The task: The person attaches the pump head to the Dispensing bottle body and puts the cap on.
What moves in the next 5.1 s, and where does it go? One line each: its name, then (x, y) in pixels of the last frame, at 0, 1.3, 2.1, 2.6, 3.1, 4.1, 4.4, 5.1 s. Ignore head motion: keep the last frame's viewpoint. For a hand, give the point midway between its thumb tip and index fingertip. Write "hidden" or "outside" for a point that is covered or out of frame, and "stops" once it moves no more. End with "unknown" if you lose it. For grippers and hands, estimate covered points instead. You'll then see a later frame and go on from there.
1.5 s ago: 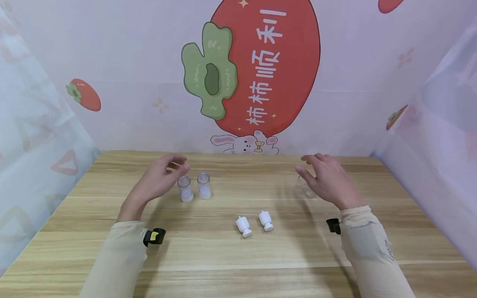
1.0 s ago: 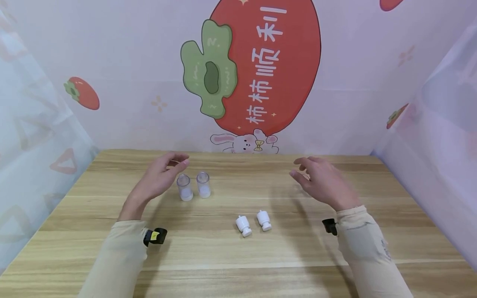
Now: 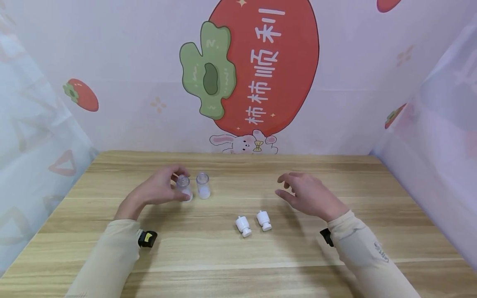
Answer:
clear dispensing bottle body: (185, 188) (180, 176) (182, 160) (192, 161) (203, 166) (215, 174) (217, 175) (224, 180)
white pump head: (264, 220) (264, 220) (264, 220) (263, 218) (268, 211) (264, 188) (264, 187) (268, 183)
left hand: (184, 189) (180, 177) (184, 163) (193, 164) (203, 168) (216, 176) (219, 179) (225, 184)
right hand: (275, 190) (263, 214) (261, 223) (259, 225) (263, 215) (260, 193) (259, 192) (262, 188)

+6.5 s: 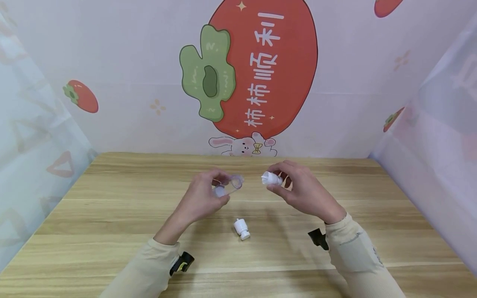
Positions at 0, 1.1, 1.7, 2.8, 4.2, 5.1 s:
clear dispensing bottle body: (229, 186) (229, 189) (230, 189) (231, 187) (235, 193) (235, 194)
white pump head: (271, 179) (272, 176) (271, 177) (267, 178) (262, 183) (259, 185)
left hand: (226, 190) (227, 194) (227, 194) (229, 191) (235, 197) (236, 199)
right hand: (264, 184) (265, 181) (265, 182) (262, 183) (257, 187) (254, 190)

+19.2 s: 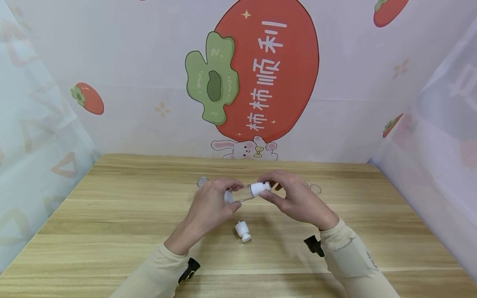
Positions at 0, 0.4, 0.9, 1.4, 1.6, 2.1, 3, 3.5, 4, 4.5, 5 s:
right hand: (256, 192) (255, 193) (255, 193) (271, 184) (276, 180) (290, 175) (295, 182) (294, 187) (293, 188) (293, 188) (293, 184)

